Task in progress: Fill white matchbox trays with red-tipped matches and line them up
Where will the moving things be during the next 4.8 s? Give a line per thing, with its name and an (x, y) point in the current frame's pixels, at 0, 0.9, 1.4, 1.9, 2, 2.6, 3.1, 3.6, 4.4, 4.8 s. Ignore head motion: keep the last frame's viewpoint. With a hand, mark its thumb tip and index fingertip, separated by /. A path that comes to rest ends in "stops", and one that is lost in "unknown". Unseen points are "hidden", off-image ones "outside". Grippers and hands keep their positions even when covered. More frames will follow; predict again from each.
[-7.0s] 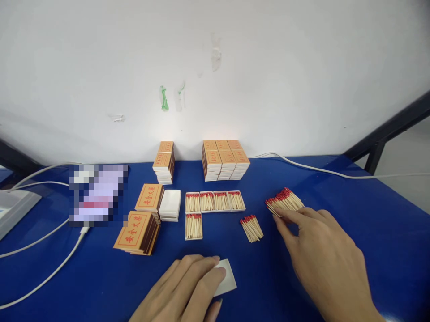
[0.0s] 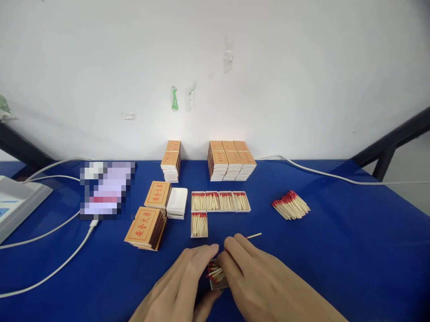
white matchbox tray: (219, 274) (224, 267) (225, 269) (224, 266) (223, 266) (223, 269) (224, 271) (224, 267) stops
bunch of red-tipped matches: (218, 272) (224, 267) (224, 269) (224, 266) (223, 266) (223, 269) (224, 272) (224, 267) stops
single red-tipped match: (254, 236) (254, 236) (254, 236) (254, 236) (254, 236) (254, 236) (220, 255) hidden hidden hidden
right hand: (219, 268)/(220, 270) (228, 270)/(231, 279) (234, 281)/(235, 285) (236, 287)/(222, 260) (241, 279)/(220, 252) (253, 234)/(252, 229) (231, 258)/(231, 268) (234, 254)/(228, 261) (287, 209)/(285, 213) (285, 209)/(284, 216)

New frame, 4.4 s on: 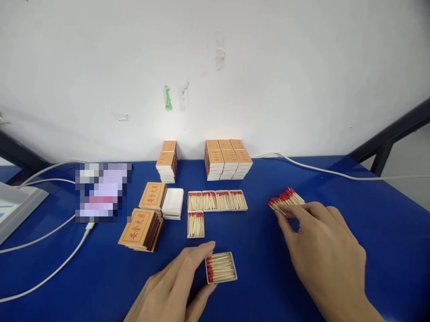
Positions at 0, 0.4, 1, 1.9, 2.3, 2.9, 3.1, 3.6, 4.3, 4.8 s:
white matchbox tray: (221, 267) (221, 267) (222, 268) (221, 268) (220, 269) (218, 265) (219, 260) (224, 260) (223, 246) (219, 227)
bunch of red-tipped matches: (221, 267) (221, 267) (222, 268) (221, 268) (218, 269) (218, 265) (219, 260) (224, 260) (223, 246) (219, 227)
a few red-tipped matches: hidden hidden (275, 210) (266, 219) (217, 262) hidden hidden hidden hidden hidden
left hand: (209, 279)/(212, 245) (209, 280)/(212, 246) (208, 278)/(212, 246) (205, 278)/(212, 245) (205, 274)/(211, 242) (200, 270)/(213, 243) (195, 270)/(214, 242) (195, 275)/(212, 245) (199, 280)/(215, 271) (197, 276)/(207, 283)
right hand: (283, 207)/(282, 211) (281, 207)/(281, 214) (280, 211)/(281, 217) (276, 225)/(273, 226) (232, 262)/(223, 268) (241, 257)/(228, 272) (228, 261)/(222, 253) (233, 284)/(214, 237) (230, 260)/(217, 235) (226, 241)/(216, 218)

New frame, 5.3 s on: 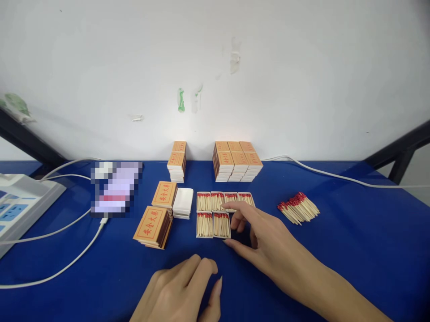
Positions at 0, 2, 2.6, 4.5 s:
white matchbox tray: (183, 199) (223, 284) (227, 293) hidden
left hand: (206, 276)/(215, 285) (238, 290)/(236, 265) (253, 286)/(247, 256) unknown
right hand: (230, 236)/(221, 211) (247, 288)/(239, 294) (259, 238)/(260, 248) (267, 216)/(268, 223)

